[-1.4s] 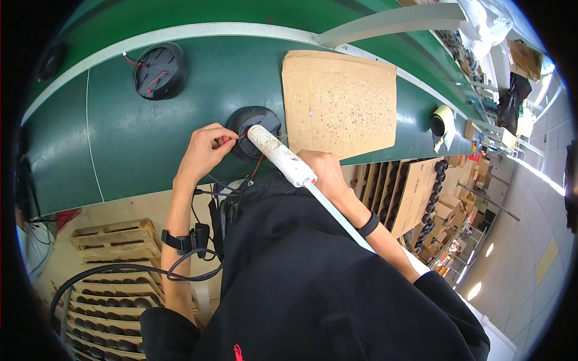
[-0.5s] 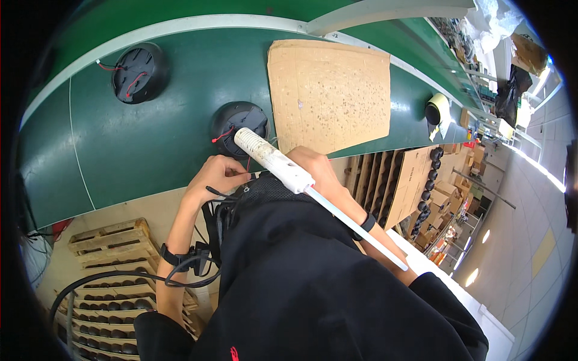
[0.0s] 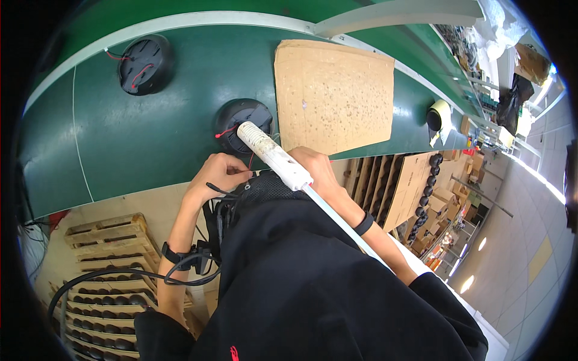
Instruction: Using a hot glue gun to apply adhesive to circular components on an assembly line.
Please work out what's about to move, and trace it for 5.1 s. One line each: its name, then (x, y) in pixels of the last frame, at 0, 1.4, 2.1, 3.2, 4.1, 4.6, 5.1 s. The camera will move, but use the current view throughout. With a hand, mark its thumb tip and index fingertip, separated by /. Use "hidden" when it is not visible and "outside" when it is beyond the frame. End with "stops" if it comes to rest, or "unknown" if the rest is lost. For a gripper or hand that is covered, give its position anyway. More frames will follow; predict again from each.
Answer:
white hot glue gun: (277, 158) (293, 172) (293, 172) (287, 158) (350, 90) (345, 81) (351, 79)
round black housing with red wires: (144, 64) (144, 64) (144, 64) (144, 64) (150, 59) (145, 60) (134, 74)
left hand: (249, 174)/(245, 174) (248, 127)/(244, 134) (237, 135)/(232, 138) (226, 165)/(222, 165) (160, 80)/(115, 47) (154, 80)/(118, 46) (144, 88)/(108, 62)
right hand: (289, 170)/(288, 161) (304, 184)/(304, 173) (304, 183)/(312, 178) (304, 175)/(306, 166) (344, 105)/(354, 96) (329, 91)/(347, 90) (252, 145)/(247, 95)

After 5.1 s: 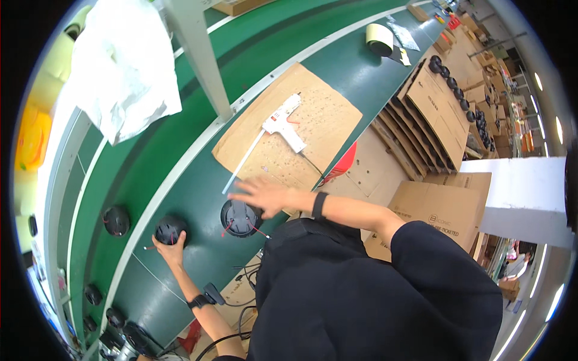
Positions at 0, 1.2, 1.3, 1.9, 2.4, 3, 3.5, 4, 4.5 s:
round black housing with red wires: (241, 217) (445, 161) (451, 163) (457, 140) (449, 130) (453, 98) (452, 92) stops
round black housing with red wires: (170, 231) (332, 198) (343, 195) (441, 99) (448, 81) stops
left hand: (183, 232)/(152, 234) (328, 213)/(307, 190) (346, 200)/(325, 179) (436, 105)/(434, 87) (445, 86)/(443, 71) (421, 102)/(421, 85) (422, 105)/(419, 88) (435, 111)/(431, 104) (442, 164)/(438, 153)
right hand: (265, 215)/(231, 195) (433, 170)/(451, 158) (440, 169)/(457, 162) (448, 143)/(461, 143) (443, 131)/(454, 135) (447, 97)/(458, 100) (447, 92)/(458, 98) (432, 146)/(428, 145) (453, 170)/(449, 162)

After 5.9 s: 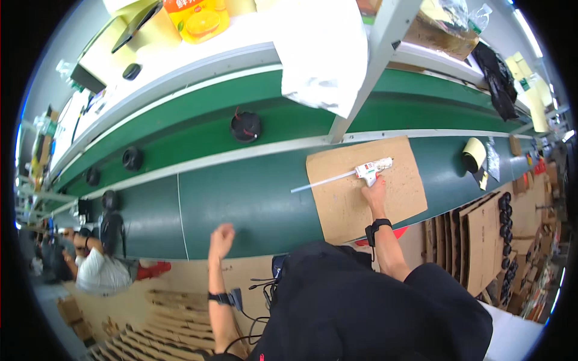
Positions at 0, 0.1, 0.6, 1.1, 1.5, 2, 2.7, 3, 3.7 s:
white hot glue gun: (371, 171) (376, 171) (375, 207) (322, 229) (311, 241) (297, 246) stops
round black housing with red wires: (246, 126) (246, 126) (262, 143) (287, 227) stops
left hand: (232, 232)/(230, 225) (230, 187)/(226, 178) (264, 158)/(251, 119) (275, 241)/(256, 213) (275, 234)/(273, 231) (277, 222)/(274, 222) (277, 222)/(275, 222) (277, 223)/(274, 223) (272, 242)/(273, 240)
right hand: (365, 186)/(379, 177) (371, 188)/(382, 181) (367, 231)/(368, 219) (332, 245)/(331, 241) (328, 255)/(324, 245) (317, 259)/(317, 249) stops

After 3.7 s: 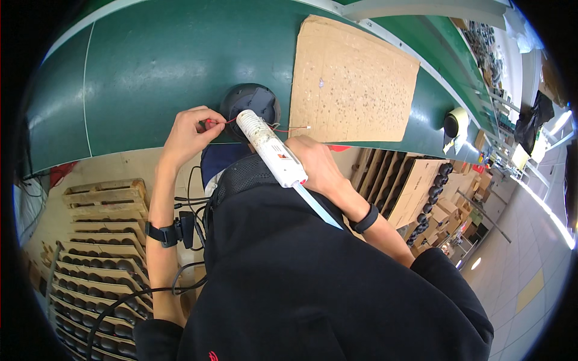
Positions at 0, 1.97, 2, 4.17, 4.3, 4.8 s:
white hot glue gun: (272, 150) (273, 151) (273, 151) (346, 125) (355, 131) (332, 121)
left hand: (220, 125)/(221, 122) (248, 75)/(250, 75) (247, 75)/(249, 75) (151, 31)/(144, 15) outside unknown
right hand: (283, 165)/(289, 153) (286, 165)/(289, 152) (286, 165)/(289, 152) (331, 133)/(333, 127) (336, 141)/(338, 130) (304, 118)/(308, 110)

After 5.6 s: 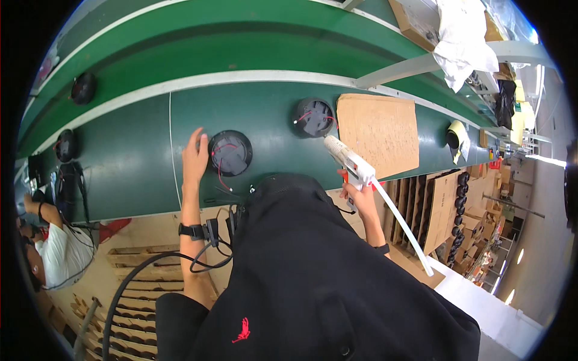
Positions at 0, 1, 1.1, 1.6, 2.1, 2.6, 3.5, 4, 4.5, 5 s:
white hot glue gun: (350, 163) (311, 188) (312, 187) (299, 199) (292, 197) (291, 196) (295, 198) (306, 198) (299, 199) (299, 198)
round black housing with red wires: (229, 153) (273, 168) (273, 168) (275, 173) (275, 173) (275, 173) (273, 173) (266, 170) stops
left hand: (205, 136)/(201, 134) (259, 170)/(258, 161) (257, 169)/(257, 161) (264, 159)/(262, 155) (267, 158)/(266, 156) (267, 158)/(267, 156) (257, 180)/(262, 157) (248, 206)/(245, 173) (287, 158)/(282, 154) (284, 156)/(281, 154)
right hand: (345, 185)/(344, 170) (315, 206)/(317, 193) (315, 206)/(317, 192) (314, 211)/(309, 197) (308, 208)/(306, 195) (311, 210)/(308, 197) (311, 213)/(311, 200) stops

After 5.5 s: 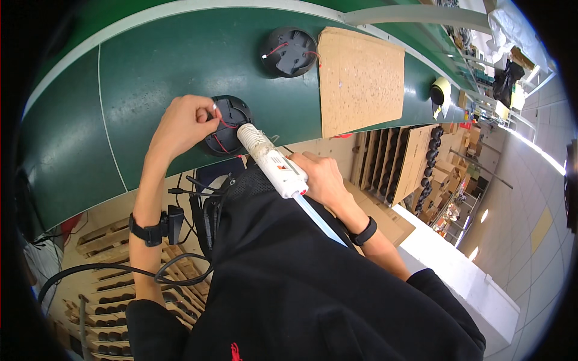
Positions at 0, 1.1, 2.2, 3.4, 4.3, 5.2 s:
white hot glue gun: (273, 162) (325, 139) (359, 77) hidden hidden hidden
round black housing with red wires: (288, 52) (288, 52) (268, 37) (366, 223) (404, 202) (424, 175)
round black housing with red wires: (226, 125) (228, 125) (157, 120) (344, 156) (422, 170) (428, 167)
left hand: (213, 120)/(212, 119) (217, 157)/(217, 95) (160, 145)/(131, 100) (324, 159)/(344, 134) (414, 169)/(423, 161) (405, 162)/(412, 152)
right hand: (289, 177)/(288, 162) (333, 164)/(328, 149) (258, 61)/(278, 11) (362, 222)/(369, 225) (405, 201)/(404, 205) (423, 172)/(423, 179)

